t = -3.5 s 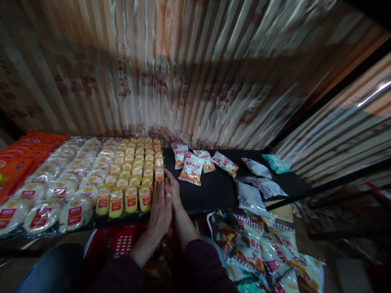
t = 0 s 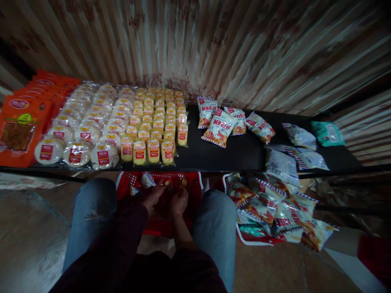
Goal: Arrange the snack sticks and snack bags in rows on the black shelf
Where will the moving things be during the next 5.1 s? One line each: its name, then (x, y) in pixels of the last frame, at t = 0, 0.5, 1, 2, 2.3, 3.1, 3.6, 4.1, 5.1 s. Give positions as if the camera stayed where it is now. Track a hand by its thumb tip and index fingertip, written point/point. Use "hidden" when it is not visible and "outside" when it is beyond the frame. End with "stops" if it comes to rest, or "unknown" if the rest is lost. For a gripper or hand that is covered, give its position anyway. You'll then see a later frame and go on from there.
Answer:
yellow wrapped snack stick: hidden hidden (166, 193) (170, 199) (175, 200) (177, 199) (180, 198) (177, 198) (191, 182)
left hand: (168, 186)/(169, 182) (169, 190)/(168, 187) (165, 198)/(165, 194) (163, 199)/(166, 197) (167, 203)/(171, 201) (174, 215)/(178, 203) (174, 216)/(182, 205) (169, 208)/(177, 199) (182, 188)/(182, 171)
right hand: (178, 194)/(179, 186) (171, 196)/(170, 189) (171, 194)/(171, 191) (181, 197)/(181, 189) (186, 197)/(185, 189) (186, 198)/(183, 191) (188, 200)/(187, 192) (187, 209)/(190, 197) (196, 196)/(197, 184)

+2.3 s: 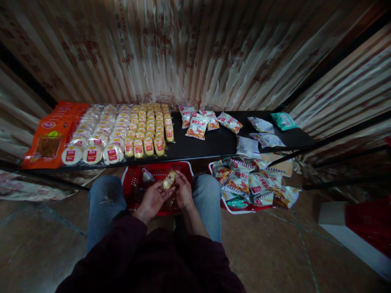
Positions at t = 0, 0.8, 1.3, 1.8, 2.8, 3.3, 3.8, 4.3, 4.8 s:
yellow wrapped snack stick: (169, 181) (170, 178) (171, 176) (169, 176) (178, 163) (179, 150) (172, 136) stops
left hand: (163, 183)/(166, 182) (169, 190)/(171, 180) (169, 190)/(174, 180) (163, 182)/(169, 176) (172, 167)/(170, 156) (177, 162)/(178, 153) (179, 152)/(177, 143) stops
right hand: (176, 176)/(176, 172) (176, 175)/(175, 173) (177, 175)/(177, 172) (177, 182)/(179, 175) (181, 170)/(183, 164) (182, 157)/(184, 153) (177, 144)/(176, 139) (177, 146)/(175, 141) (180, 141)/(177, 137)

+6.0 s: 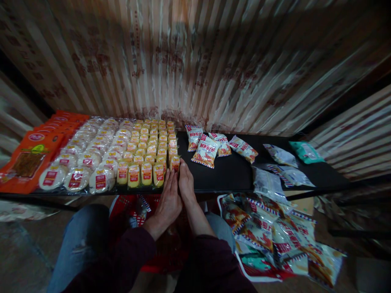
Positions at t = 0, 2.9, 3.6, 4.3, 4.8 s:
yellow wrapped snack stick: hidden (158, 210) (159, 222) (172, 220) (181, 216)
left hand: (176, 192)/(178, 173) (156, 216)/(156, 216) (151, 226)/(151, 215) (169, 232)/(165, 226) (177, 227)/(173, 222)
right hand: (184, 164)/(179, 159) (161, 218)/(159, 216) (169, 226)/(172, 216) (179, 227)/(181, 219) (187, 226)/(186, 213)

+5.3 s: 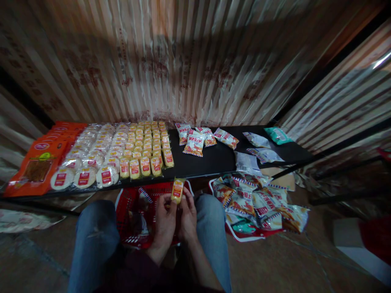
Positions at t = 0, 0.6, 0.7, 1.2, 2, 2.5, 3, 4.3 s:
yellow wrapped snack stick: (177, 191) (177, 189) (178, 189) (180, 187) (175, 183) (173, 185) (172, 184) (176, 175)
left hand: (174, 200)/(173, 197) (172, 201)/(174, 197) (172, 202)/(175, 197) (175, 205)/(178, 196) (180, 193)/(179, 191) unknown
right hand: (184, 196)/(183, 187) (183, 193)/(183, 185) (184, 192)/(183, 185) (185, 192)/(183, 187) (185, 194)/(180, 186) (186, 196)/(184, 187) (181, 196)/(177, 189) (176, 182)/(175, 178)

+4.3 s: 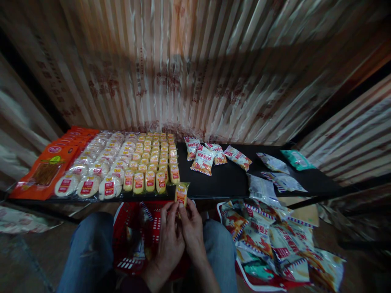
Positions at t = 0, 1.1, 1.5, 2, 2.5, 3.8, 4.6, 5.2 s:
yellow wrapped snack stick: (181, 195) (176, 178) (175, 177) (175, 178) (175, 177) (175, 179) (175, 177) (172, 172)
left hand: (178, 222)/(179, 203) (172, 202)/(176, 186) (171, 200)/(176, 186) (171, 202)/(176, 186) (170, 198)/(176, 184) (170, 200)/(178, 184) (171, 199)/(176, 185) (175, 195)/(176, 183)
right hand: (181, 205)/(180, 198) (180, 183)/(179, 180) (179, 184)/(178, 180) (179, 186)/(177, 180) (178, 185)/(177, 180) (181, 189)/(180, 181) (186, 171)/(183, 167) (184, 164)/(178, 159)

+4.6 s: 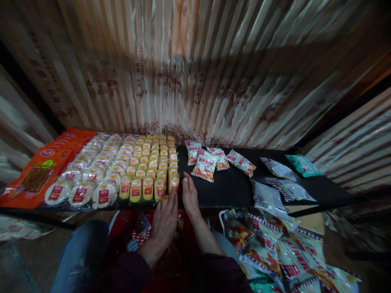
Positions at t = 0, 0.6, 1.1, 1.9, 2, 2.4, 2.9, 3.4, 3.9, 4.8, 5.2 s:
white and red snack bag: (205, 165) (205, 165) (205, 165) (205, 165) (205, 165) (205, 165) (205, 165) (205, 165) (205, 165) (209, 161) (216, 164)
left hand: (169, 208)/(175, 193) (173, 204)/(175, 191) (176, 207)/(175, 189) (175, 208)/(173, 189) (175, 208)/(173, 189) (176, 208)/(174, 189) (176, 207)/(175, 189) (177, 206)/(178, 189) (177, 213)/(180, 195) unknown
right hand: (186, 178)/(183, 173) (183, 170)/(178, 164) (182, 170)/(180, 162) (183, 172)/(178, 164) (182, 172)/(177, 164) (181, 173)/(180, 163) (184, 169)/(179, 163) (183, 162)/(179, 157) (191, 174)/(186, 168) (197, 175)/(196, 163) (204, 176)/(204, 167)

